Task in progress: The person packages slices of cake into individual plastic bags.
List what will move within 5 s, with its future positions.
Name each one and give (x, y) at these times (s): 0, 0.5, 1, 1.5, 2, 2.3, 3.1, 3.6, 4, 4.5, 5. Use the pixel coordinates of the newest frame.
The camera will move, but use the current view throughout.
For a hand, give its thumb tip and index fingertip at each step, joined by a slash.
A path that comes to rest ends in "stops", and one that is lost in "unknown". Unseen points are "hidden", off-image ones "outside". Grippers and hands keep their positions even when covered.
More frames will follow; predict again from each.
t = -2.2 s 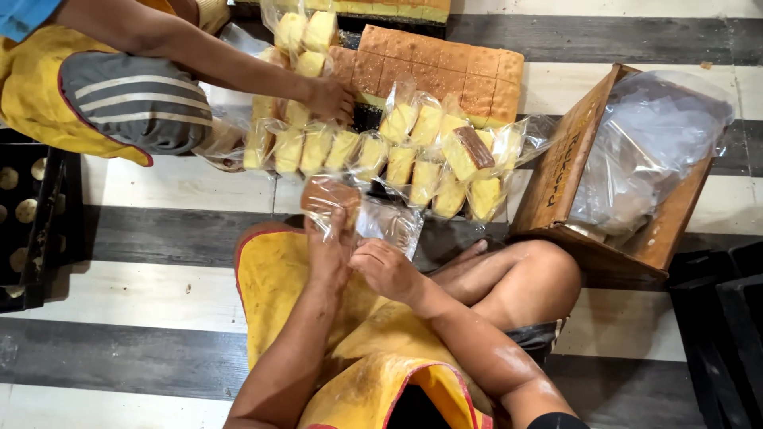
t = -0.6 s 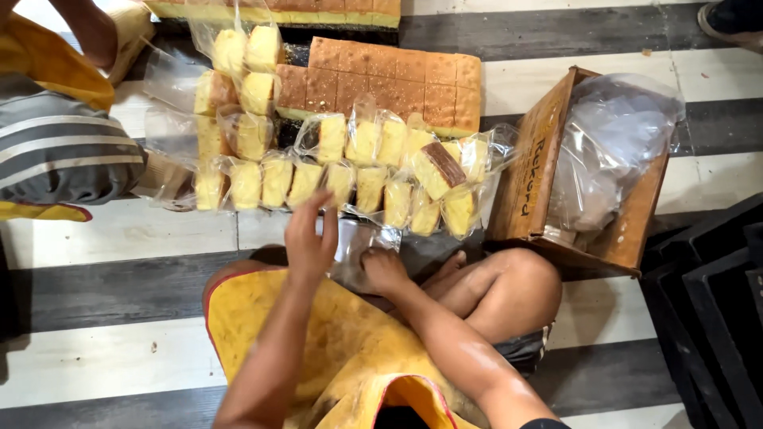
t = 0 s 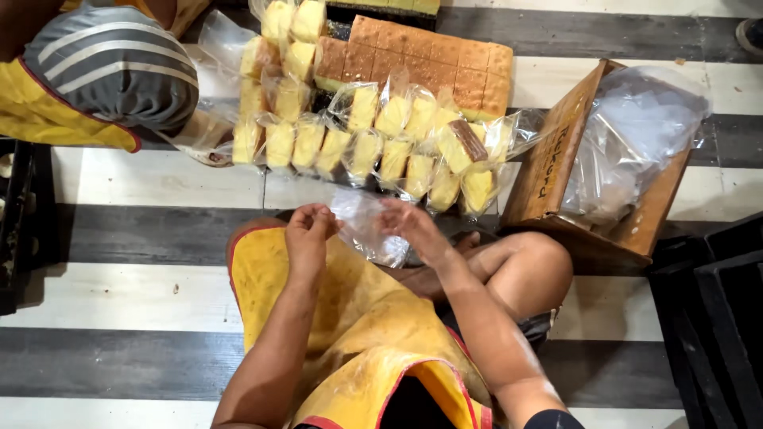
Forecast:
yellow cake slice with brown top: (330, 62) (330, 62) (330, 62) (330, 62) (330, 62) (330, 62) (347, 71) (338, 85) (303, 134) (355, 245) (365, 254)
clear plastic bag: (360, 222) (356, 216) (367, 229) (367, 228) (359, 231) (358, 229) (365, 242) (361, 243) (375, 226) (381, 243) (377, 237)
left hand: (324, 209)/(324, 208) (318, 221)/(297, 214) (353, 234)/(342, 235) (352, 243)/(346, 237) (376, 252)/(376, 238) (367, 254)/(373, 229) (347, 73)/(349, 47) (339, 113)/(341, 61) (310, 160)/(276, 127) (357, 271)/(330, 233) (363, 275)/(350, 233)
right hand: (410, 209)/(384, 199) (400, 209)/(394, 214) (380, 234)/(388, 233) (382, 229)/(379, 222) (373, 242)/(366, 233) (370, 243)/(366, 234) (375, 234)/(374, 231) (372, 234)/(371, 231) (383, 218)/(382, 215) (383, 224)/(382, 220) (377, 239)/(376, 232)

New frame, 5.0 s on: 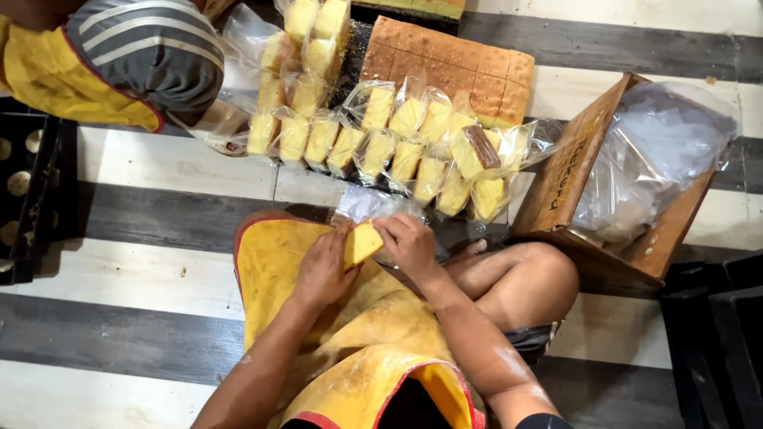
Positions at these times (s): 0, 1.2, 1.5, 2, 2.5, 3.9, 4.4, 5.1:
yellow cake slice with brown top: (361, 242) (344, 214) (346, 215) (341, 214) (342, 211) (351, 171) (342, 101) (339, 87)
clear plastic bag: (376, 226) (351, 213) (353, 214) (347, 207) (344, 207) (349, 177) (342, 101) (340, 85)
clear plastic bag: hidden hidden hidden hidden hidden hidden (374, 216) (382, 239)
left hand: (360, 264)/(349, 221) (338, 222)/(338, 210) (344, 225)/(335, 215) (334, 226)/(334, 217) (345, 224)/(347, 212) (355, 187)/(331, 154) (343, 92)/(330, 76) (364, 232)/(367, 217)
right hand: (375, 229)/(375, 222) (362, 244)/(366, 229) (355, 249)/(359, 232) (365, 239)/(366, 238) (375, 230)/(380, 230) (357, 255)/(357, 248) (376, 245)/(376, 235) (380, 224)/(381, 221)

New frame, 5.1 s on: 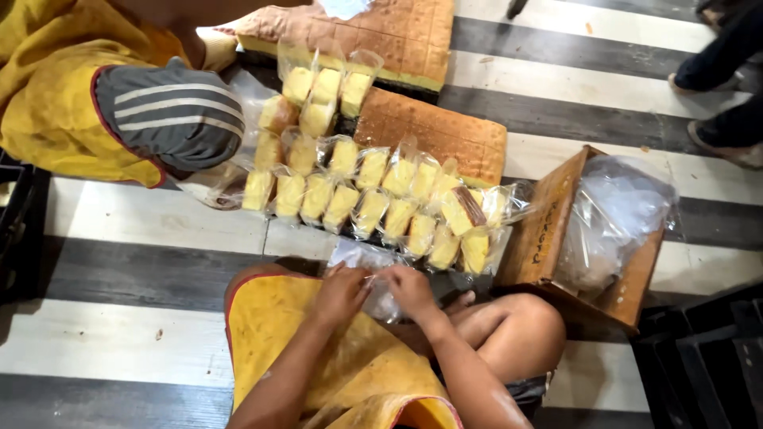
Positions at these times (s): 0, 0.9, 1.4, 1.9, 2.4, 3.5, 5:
yellow cake slice with brown top: (371, 129) (371, 129) (371, 129) (371, 129) (371, 129) (370, 137) (355, 274)
clear plastic bag: (379, 293) (370, 261) (364, 278) (360, 266) (367, 272) (358, 284) (359, 271)
left hand: (366, 288)/(370, 272) (339, 244)/(325, 228) (372, 279)/(362, 276) (340, 272)/(334, 264) (368, 290)/(375, 284) (379, 137)/(367, 140) (351, 297)/(327, 255)
right hand: (381, 279)/(381, 276) (400, 251)/(398, 258) (365, 268)/(367, 270) (382, 272)/(378, 252) (380, 264)/(378, 262) (375, 268)/(373, 269) (348, 293)/(349, 291)

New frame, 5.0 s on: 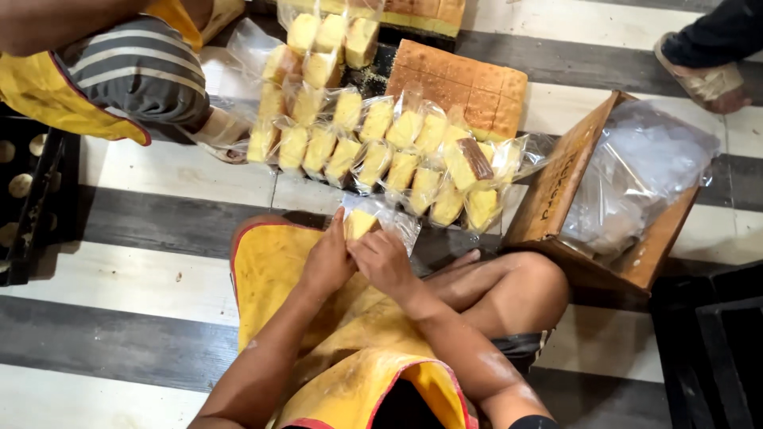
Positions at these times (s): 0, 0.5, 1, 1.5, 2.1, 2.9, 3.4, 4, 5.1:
yellow cake slice with brown top: (361, 225) (342, 208) (327, 201) (363, 156) (358, 66) (357, 74) stops
clear plastic bag: (367, 224) (348, 206) (327, 204) (363, 160) (359, 64) (357, 72) stops
left hand: (360, 250)/(336, 208) (337, 219)/(341, 211) (332, 204)/(320, 190) (370, 170)/(343, 133) (359, 75)/(342, 56) (340, 224)/(343, 225) (325, 233)/(313, 223) (349, 249)/(341, 247) (378, 248)/(379, 242)
right hand: (354, 245)/(355, 242) (365, 244)/(365, 239) (353, 266)/(355, 262) (358, 252)/(358, 245) (383, 253)/(381, 244) (426, 219)/(411, 206) (409, 230)/(402, 232) (391, 248)/(393, 243) (387, 238)/(386, 229)

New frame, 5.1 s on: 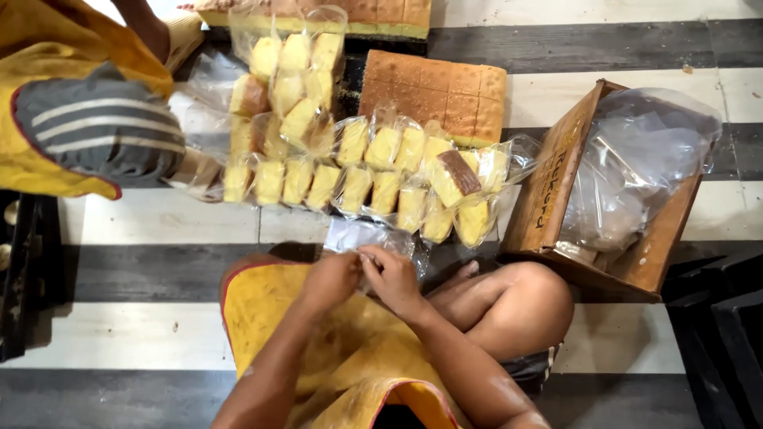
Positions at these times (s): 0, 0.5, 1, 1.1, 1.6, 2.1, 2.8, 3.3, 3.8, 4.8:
yellow cake slice with brown top: (380, 68) (380, 68) (368, 80) (356, 78) (333, 273) (340, 286) (326, 265) (318, 278) (312, 279) (314, 247)
clear plastic bag: (361, 257) (344, 273) (347, 264) (347, 260) (372, 274) (358, 278) (332, 256) (329, 267) (320, 270) (314, 255)
left hand: (357, 267)/(358, 260) (371, 104)/(353, 98) (371, 87)/(342, 74) (355, 81)/(334, 69) (330, 288)/(313, 249) (339, 302)/(337, 264) (320, 271)/(308, 256) (313, 275)/(307, 263) (319, 283)/(326, 270) (325, 264)/(301, 238)
right hand: (363, 257)/(362, 248) (354, 259)/(357, 259) (356, 254)/(355, 249) (360, 251)/(360, 244) (369, 242)/(371, 243) (355, 270)/(355, 265) (349, 286)/(343, 282) (355, 276)/(349, 275) (350, 286)/(354, 287) (345, 315)/(346, 312)

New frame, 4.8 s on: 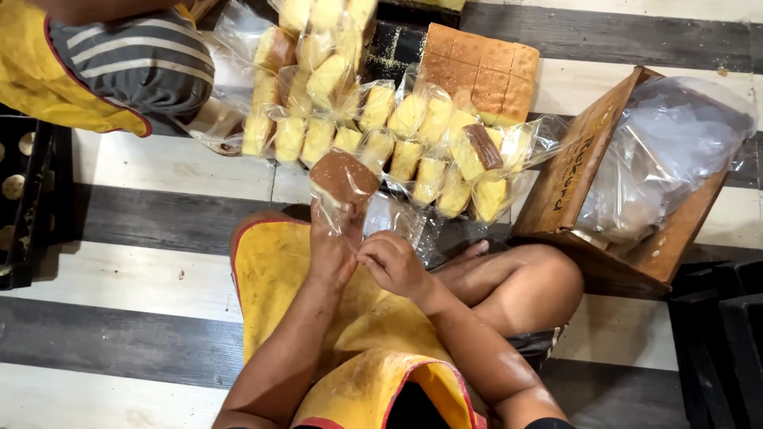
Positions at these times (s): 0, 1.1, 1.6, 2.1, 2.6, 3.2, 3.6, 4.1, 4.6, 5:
yellow cake slice with brown top: (343, 179) (361, 196) (338, 176) (403, 19) (393, 30) (333, 49) stops
clear plastic bag: (342, 188) (360, 201) (338, 188) (401, 26) (393, 27) (332, 45) stops
clear plastic bag: hidden hidden hidden (391, 210) (391, 210) (390, 207) (388, 217) (382, 212) (376, 207) (371, 226)
left hand: (348, 206)/(325, 180) (356, 223)/(353, 195) (349, 203)/(331, 172) (390, 68)/(360, 23) (375, 72)/(367, 49) (379, 203)/(382, 191) (384, 197)/(385, 193) unknown
right hand: (362, 260)/(363, 256) (416, 214)/(419, 209) (359, 244)/(366, 246) (359, 237)/(363, 233) (365, 238)/(366, 233) (393, 213)/(392, 213) (409, 211)/(405, 205) unknown

